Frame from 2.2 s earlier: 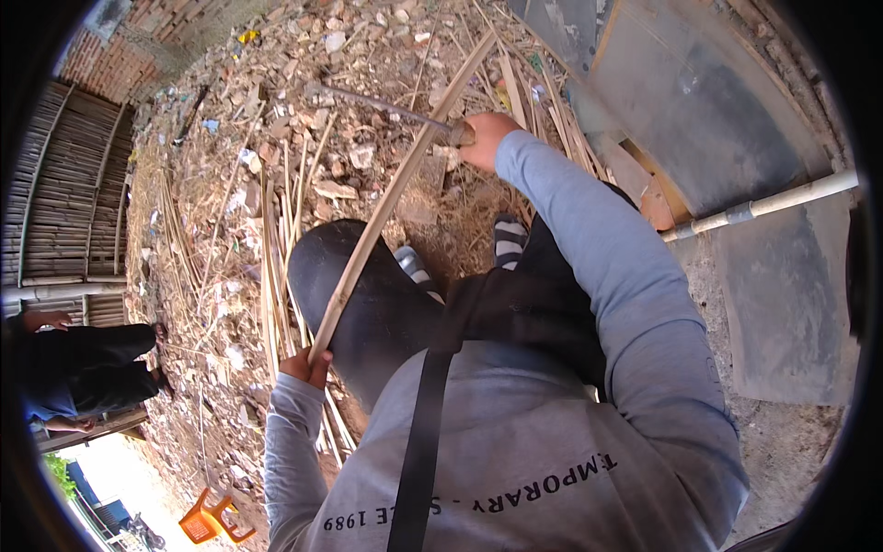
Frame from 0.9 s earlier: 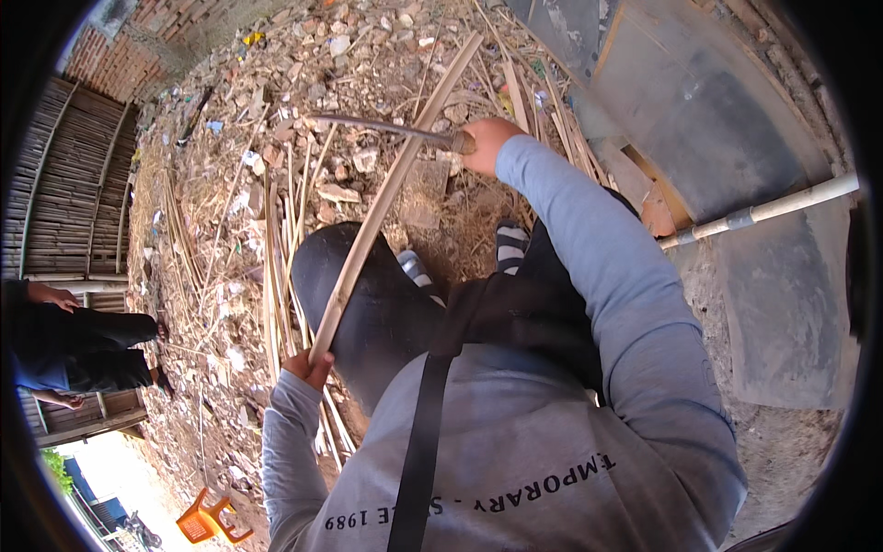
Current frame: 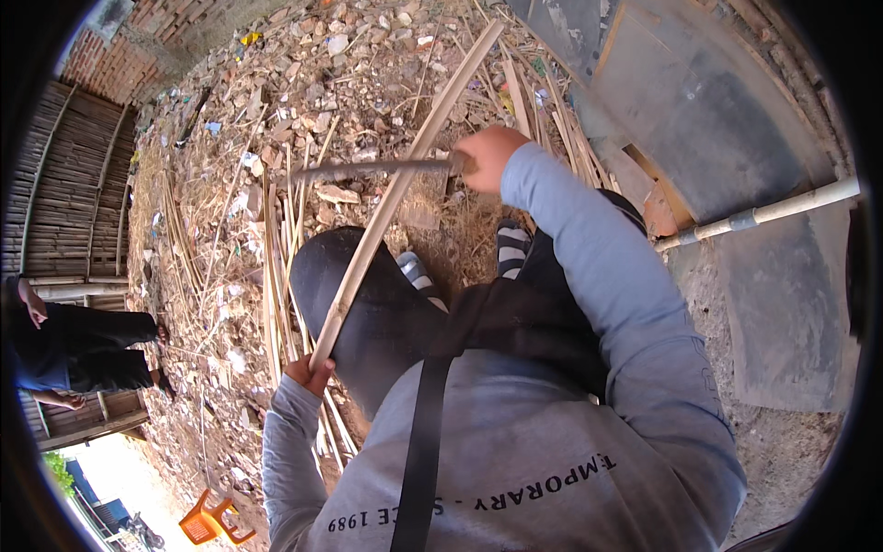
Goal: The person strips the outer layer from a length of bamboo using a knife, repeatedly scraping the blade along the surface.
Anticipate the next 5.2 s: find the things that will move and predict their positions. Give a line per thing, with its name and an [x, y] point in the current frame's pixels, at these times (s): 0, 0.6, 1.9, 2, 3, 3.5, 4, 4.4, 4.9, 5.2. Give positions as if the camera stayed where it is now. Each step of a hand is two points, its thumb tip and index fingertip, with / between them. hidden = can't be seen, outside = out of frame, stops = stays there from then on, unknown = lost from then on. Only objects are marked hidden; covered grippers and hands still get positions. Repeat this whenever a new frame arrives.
long knife with wooden handle: [386, 166] [385, 147] [391, 146] [377, 194] [381, 187] [374, 169] [361, 190] [372, 196] [353, 168] [361, 143]
right hand: [470, 177]/[469, 163] [473, 168]/[469, 153] [467, 173]/[467, 160] [466, 187]/[466, 175] [468, 193]/[462, 174] [452, 188]/[455, 159] [449, 193]/[449, 166] [455, 187]/[454, 169] [432, 180]/[433, 159] [433, 154]/[428, 132]

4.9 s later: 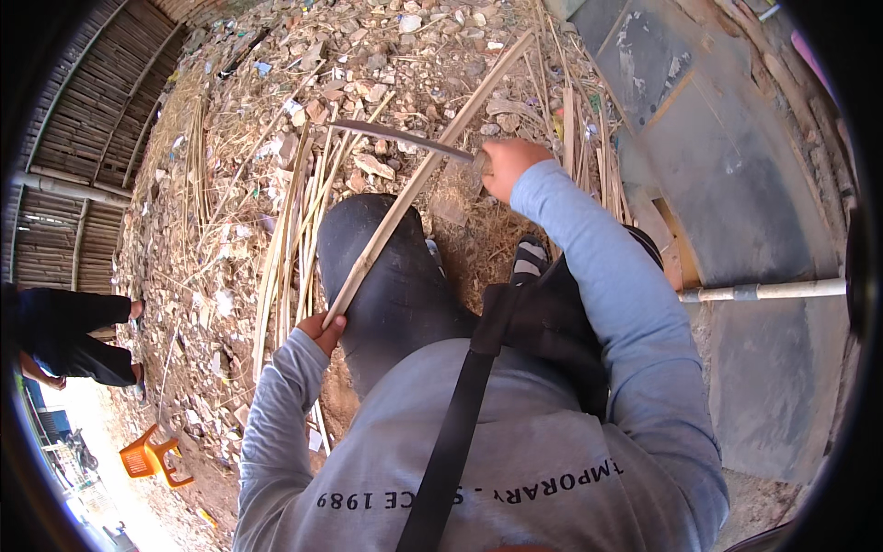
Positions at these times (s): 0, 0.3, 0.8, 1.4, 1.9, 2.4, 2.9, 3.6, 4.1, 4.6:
long knife with wooden handle: [414, 139] [427, 118] [421, 155] [412, 155] [468, 107] [415, 156] [490, 91] [432, 139] [453, 122] [429, 147]
long bamboo strip: [402, 206] [408, 207] [404, 209] [405, 209] [409, 203] [411, 208] [415, 206] [406, 209] [416, 207] [423, 203]
right hand: [487, 173]/[491, 153] [494, 149]/[492, 128] [496, 184]/[493, 159] [495, 178]/[489, 148] [507, 141]/[508, 119] [505, 167]/[502, 146] [538, 137]/[541, 126] [510, 172]/[509, 149] [524, 161]/[525, 137] [511, 173]/[517, 151]

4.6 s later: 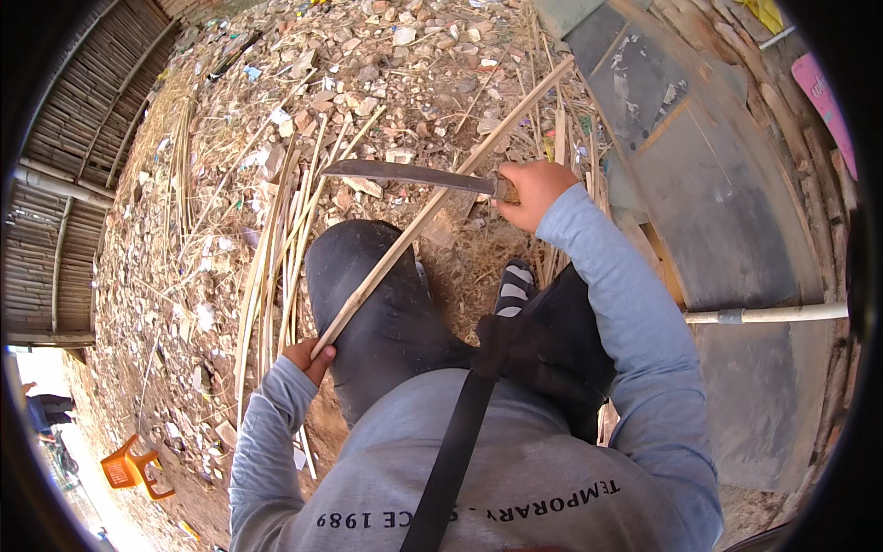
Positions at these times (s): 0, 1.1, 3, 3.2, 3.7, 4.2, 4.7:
long knife with wooden handle: [424, 175] [426, 177] [441, 166] [441, 155] [448, 137] [424, 154] [479, 114]
left hand: [335, 348]/[329, 357] [329, 348]/[318, 349] [328, 355]/[319, 365] [325, 352]/[312, 374] [324, 352]/[316, 376] [319, 354]/[311, 375] [317, 355]/[311, 376]
right hand: [506, 205]/[512, 183] [506, 209]/[510, 189] [515, 201]/[518, 180] [515, 187]/[519, 166] [511, 176]/[513, 154] [502, 177]/[505, 152] [535, 158]/[535, 131]

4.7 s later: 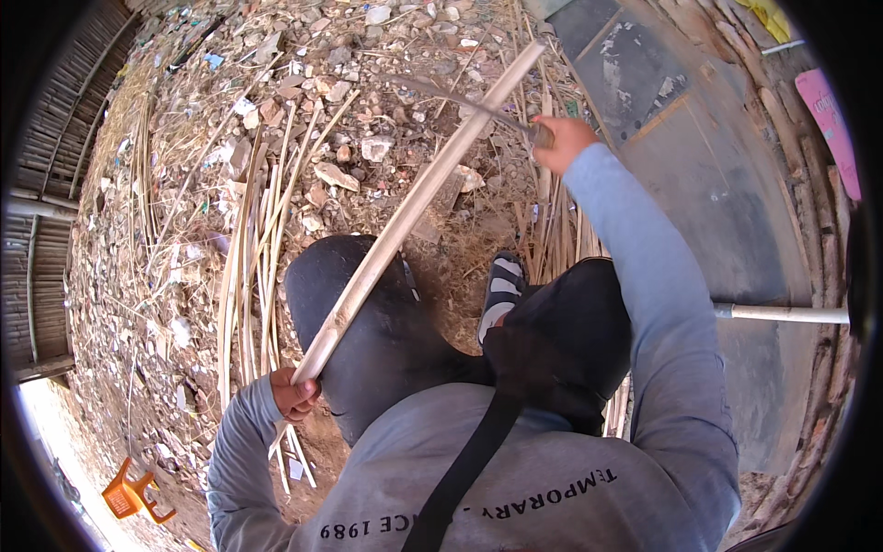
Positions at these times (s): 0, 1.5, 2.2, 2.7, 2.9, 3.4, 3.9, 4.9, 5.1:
long knife with wooden handle: [473, 105] [503, 89] [465, 133] [477, 85] [485, 113] [523, 91] [498, 76] [528, 81] [493, 102]
long bamboo strip: [395, 232] [405, 212] [391, 217] [385, 224] [388, 222] [382, 229] [375, 215] [365, 233] [369, 229]
left hand: [313, 385]/[308, 406] [300, 396]/[295, 413] [296, 404]/[296, 419] [298, 402]/[294, 401] [298, 398]/[294, 399] [283, 396]/[281, 408] [290, 399]/[282, 402] [265, 381]/[256, 383] [263, 381]/[255, 380]
right hand: [535, 155]/[534, 125] [567, 131]/[570, 108] [551, 155]/[550, 138] [537, 145]/[535, 129] [532, 155]/[530, 132] [553, 131]/[557, 117] [546, 134]/[550, 114] [567, 138]/[566, 122] [565, 144]/[561, 126]

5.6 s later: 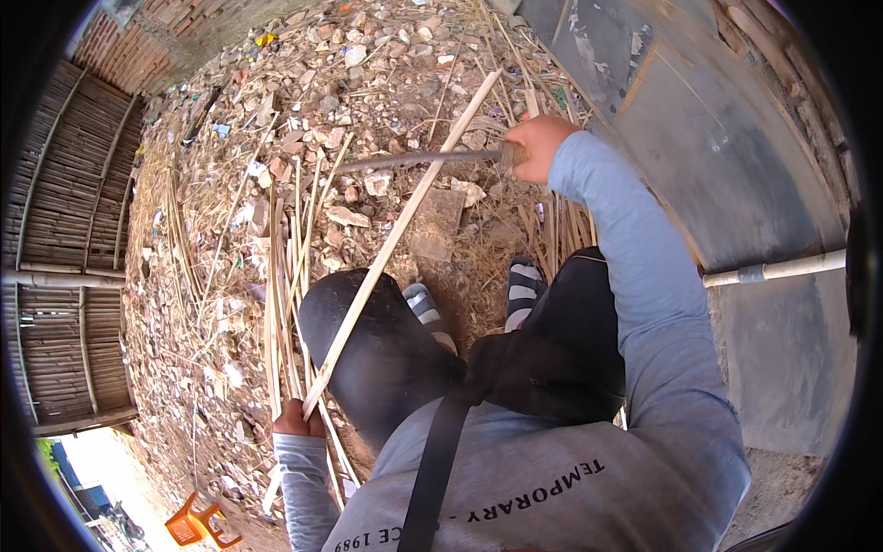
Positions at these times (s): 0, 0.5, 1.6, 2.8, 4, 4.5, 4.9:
long knife with wooden handle: [432, 157] [460, 121] [457, 120] [389, 225] [358, 234] [362, 229] [401, 207]
long bamboo strip: [382, 257] [390, 264] [388, 268] [383, 284] [369, 274] stops
left hand: [308, 404]/[303, 413] [315, 404]/[311, 411] [311, 400]/[307, 404] [314, 407]/[309, 413] [335, 397]/[329, 410] [329, 400]/[324, 411] [327, 395]/[320, 405]
right hand: [519, 164]/[514, 145] [506, 158]/[508, 142] [512, 160]/[515, 138] [474, 211]/[473, 193] [443, 243]/[436, 221] [447, 235]/[439, 209] [449, 229]/[449, 216]

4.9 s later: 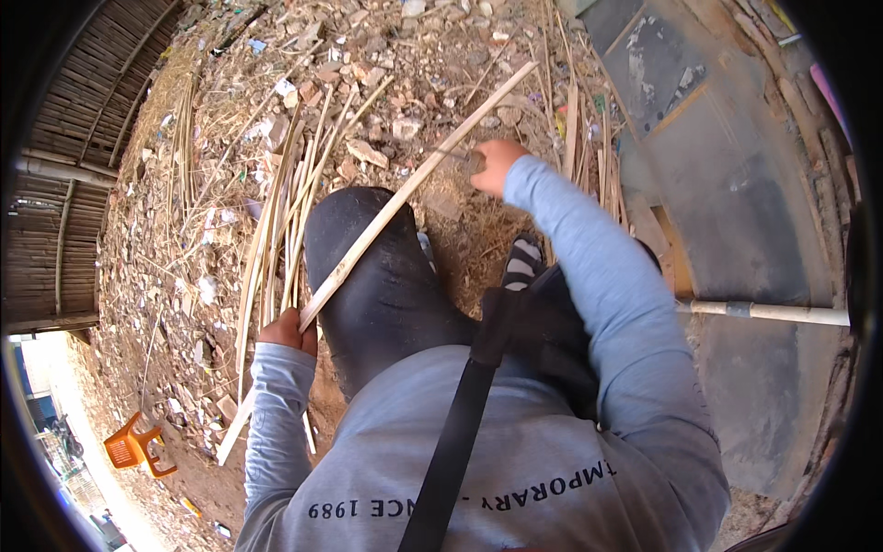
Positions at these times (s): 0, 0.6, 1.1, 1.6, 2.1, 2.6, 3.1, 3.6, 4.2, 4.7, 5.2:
long knife with wooden handle: [435, 148] [429, 119] [443, 113] [485, 112] [526, 74] [567, 78] [569, 77] [450, 118] [461, 103] [496, 109] [486, 93]
left hand: [309, 320]/[299, 330] [312, 324]/[303, 331] [306, 323]/[298, 329] [302, 325]/[293, 333] [295, 323]/[287, 325] [288, 325]/[280, 323] [309, 336]/[284, 334] [314, 339]/[305, 350] [309, 343]/[303, 345] [312, 330]/[300, 336] [310, 333]/[298, 338]
right hand: [476, 180]/[477, 170] [487, 169]/[487, 143] [514, 153]/[515, 130] [525, 153]/[526, 137] [562, 129]/[569, 123] [569, 127]/[587, 115] [572, 119]/[583, 97] [526, 158]/[523, 133] [525, 154]/[527, 134] [525, 159]/[525, 136] [546, 148]/[547, 125]

